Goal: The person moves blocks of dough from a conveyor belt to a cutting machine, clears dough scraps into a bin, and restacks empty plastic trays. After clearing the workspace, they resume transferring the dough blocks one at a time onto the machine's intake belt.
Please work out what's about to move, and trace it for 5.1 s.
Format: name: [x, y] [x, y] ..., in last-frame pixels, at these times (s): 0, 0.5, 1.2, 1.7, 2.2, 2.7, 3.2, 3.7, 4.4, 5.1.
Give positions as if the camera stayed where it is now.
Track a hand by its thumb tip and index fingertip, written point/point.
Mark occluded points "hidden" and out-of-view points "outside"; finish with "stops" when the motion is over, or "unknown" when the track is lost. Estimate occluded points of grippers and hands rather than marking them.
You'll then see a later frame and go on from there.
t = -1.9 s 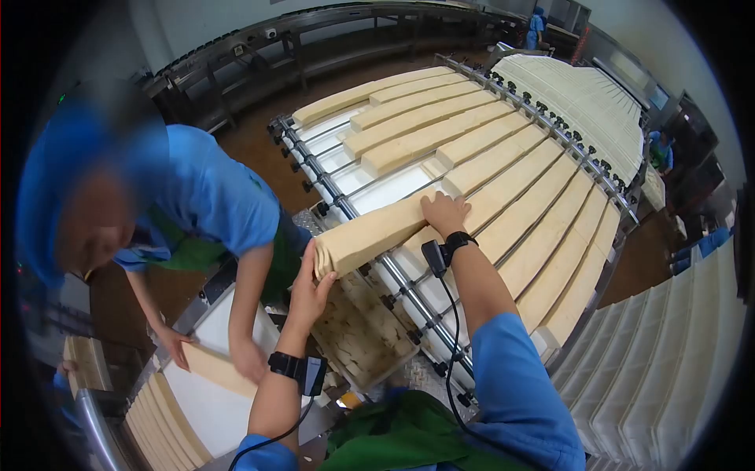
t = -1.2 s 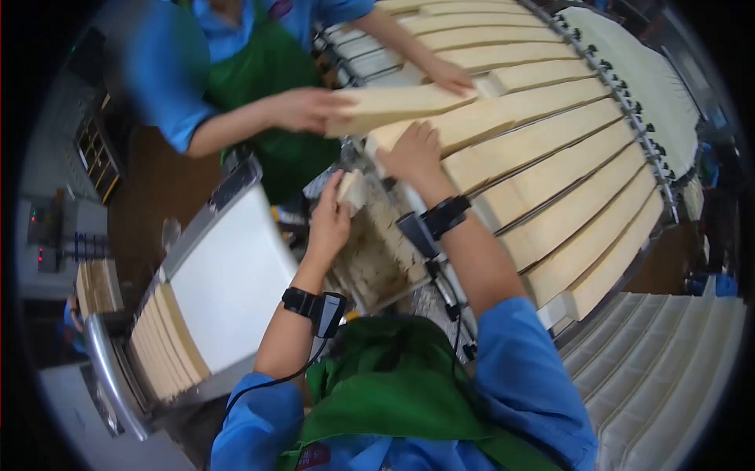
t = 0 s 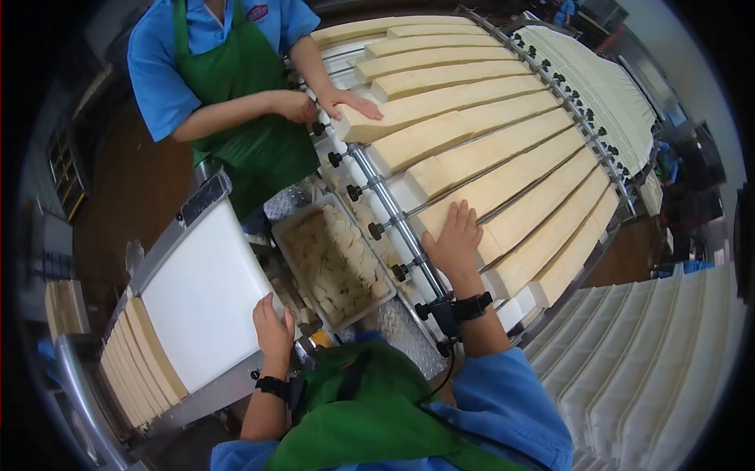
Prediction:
empty white plastic tray: hidden hidden hidden hidden hidden [458, 465] [367, 325] [325, 290] [352, 296] [350, 296]
left hand: [286, 311]/[269, 294] [283, 313]/[271, 290] [282, 304]/[267, 289] [556, 399]/[573, 374] outside/[644, 461] [429, 431]/[440, 426] [361, 359]/[353, 342] [325, 342]/[315, 326] [323, 317]/[318, 310] [324, 316]/[316, 309]
right hand: [427, 235]/[456, 204] [572, 355]/[584, 345] unknown

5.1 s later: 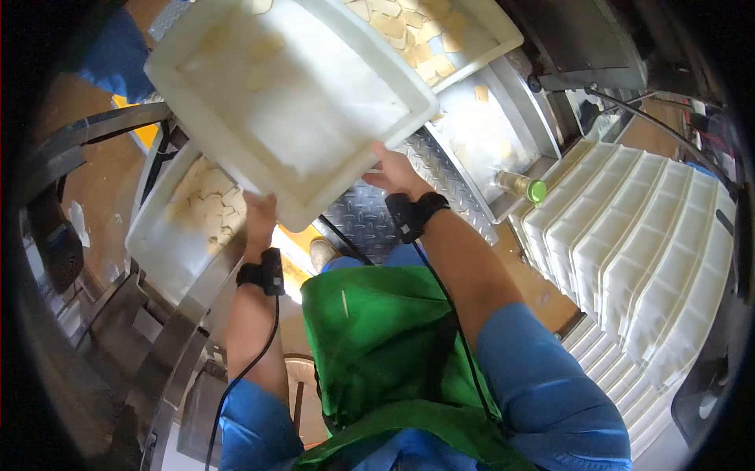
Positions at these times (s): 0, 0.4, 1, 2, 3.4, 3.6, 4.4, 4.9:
empty white plastic tray: [289, 100] [231, 40] stops
left hand: [273, 192]/[258, 182] [287, 254]/[273, 236] [260, 420]/[255, 408] [298, 470]/[287, 454] outside/[324, 463] outside unknown
right hand: [374, 142]/[365, 151] [398, 179]/[405, 197] [486, 339]/[473, 316] unknown

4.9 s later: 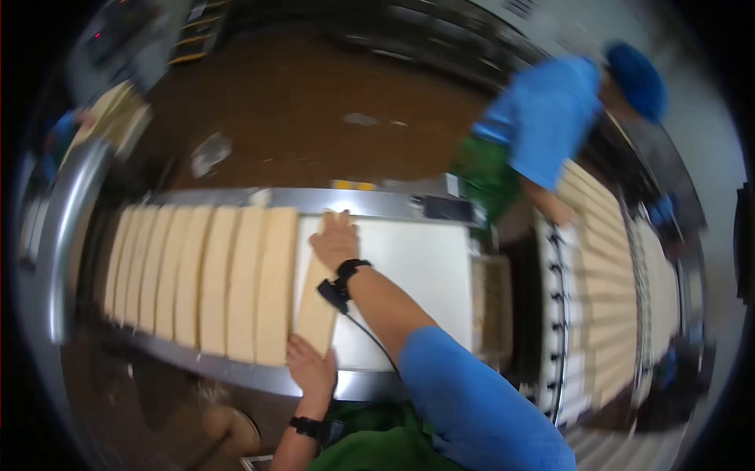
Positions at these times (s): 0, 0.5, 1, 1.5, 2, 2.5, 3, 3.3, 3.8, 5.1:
long pale dough block: [319, 300] [486, 318] [564, 418] [585, 410] [598, 403] stops
long pale dough block: [277, 283] [277, 283] [277, 283] [277, 283] [277, 283] [277, 283] [277, 283] [277, 283] [277, 283] [359, 300]
left hand: [330, 351]/[292, 335] [436, 356]/[430, 323] [549, 432]/[563, 435] [567, 426]/[571, 428] [531, 360]/[538, 349] [485, 368]/[485, 366] [485, 368]/[485, 365] [484, 369]/[486, 365] [430, 371]/[424, 360] [373, 371]/[335, 342]
right hand: [320, 236]/[332, 213] [504, 291]/[529, 291] [594, 403]/[594, 404] [581, 424]/[591, 417] [570, 428]/[577, 419] [565, 416]/[573, 406] [544, 417]/[547, 402] [545, 417]/[548, 405] [566, 392]/[562, 384] [354, 241]/[371, 220]

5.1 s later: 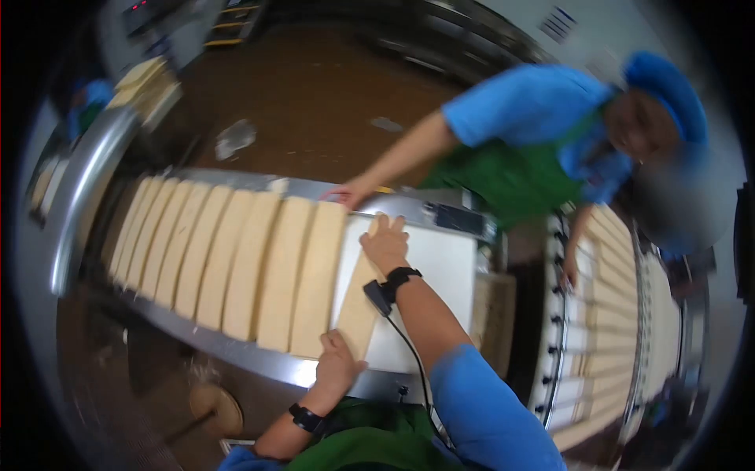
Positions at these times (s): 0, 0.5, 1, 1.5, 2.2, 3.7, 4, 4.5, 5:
long pale dough block: [362, 294] [508, 337] [563, 424] [573, 419] [585, 416] stops
left hand: [365, 364]/[332, 330] [446, 360]/[448, 331] [538, 445]/[557, 431] [553, 433]/[567, 425] [529, 388]/[544, 371] [479, 396]/[476, 395] stops
right hand: [365, 236]/[383, 218] [524, 316]/[542, 320] [584, 406]/[578, 412] [588, 408]/[590, 408] [549, 430]/[554, 425] stops

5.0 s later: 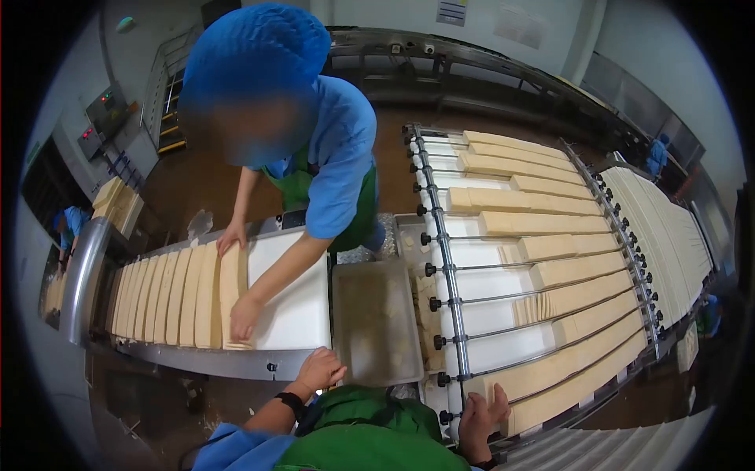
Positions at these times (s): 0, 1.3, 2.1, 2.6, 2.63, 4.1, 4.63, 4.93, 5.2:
long pale dough block: [208, 294] [208, 294] [211, 283] [227, 295] [227, 295] [506, 350] [549, 337] stops
long pale dough block: [177, 297] [177, 297] [177, 297] [177, 297] [177, 297] [177, 297] [177, 297] [177, 297] [206, 292]
small dough scrap: hidden hidden hidden hidden hidden [470, 353] [393, 311] hidden hidden
left hand: [344, 370]/[335, 370] [305, 343]/[300, 345] [234, 345]/[209, 333] [241, 341]/[216, 327] [241, 341]/[216, 325] [462, 366]/[483, 350] [374, 317]/[370, 293] [230, 331]/[206, 324] [218, 344]/[196, 336]
right hand: [470, 402]/[472, 397] [472, 387]/[475, 385] [271, 291]/[275, 277] [216, 257]/[224, 239] [217, 258]/[226, 240] [547, 323]/[565, 331] [487, 313]/[505, 302] [363, 284]/[368, 283] [276, 286]/[282, 268]

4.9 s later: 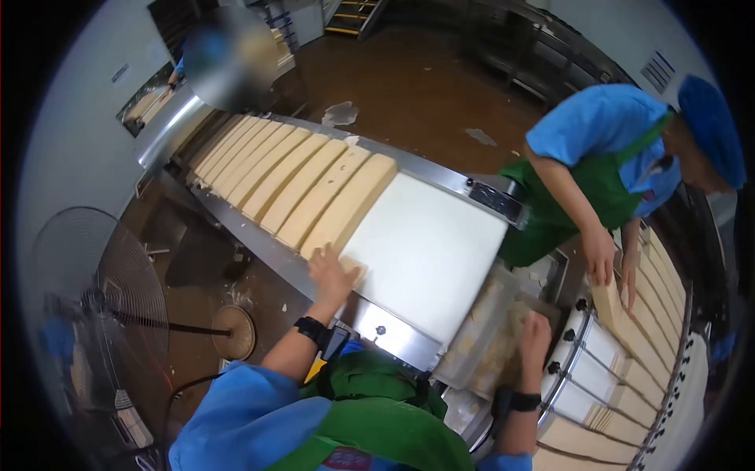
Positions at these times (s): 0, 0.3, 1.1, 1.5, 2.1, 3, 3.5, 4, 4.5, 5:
long pale dough block: [350, 206] [356, 212] [395, 233] [490, 287] [591, 370] [611, 387] stops
long pale dough block: [303, 186] [303, 186] [303, 186] [303, 186] [303, 186] [303, 186] [303, 186] [336, 204] [350, 210] [352, 219]
left hand: [356, 269]/[333, 246] [328, 268]/[305, 244] [349, 276]/[338, 242] [437, 293]/[440, 259] [572, 369]/[592, 347] [457, 350]/[463, 346] [453, 360]/[458, 357] [340, 270]/[313, 250] [318, 262]/[300, 238] [330, 257]/[304, 231]
right hand: [525, 318]/[527, 318] [433, 252]/[450, 239] [418, 195]/[451, 194] [531, 286]/[553, 303] [615, 386]/[614, 394] [547, 343]/[563, 328] [547, 345]/[561, 332] [545, 344]/[558, 334] [444, 262]/[460, 245] [351, 164]/[370, 153]

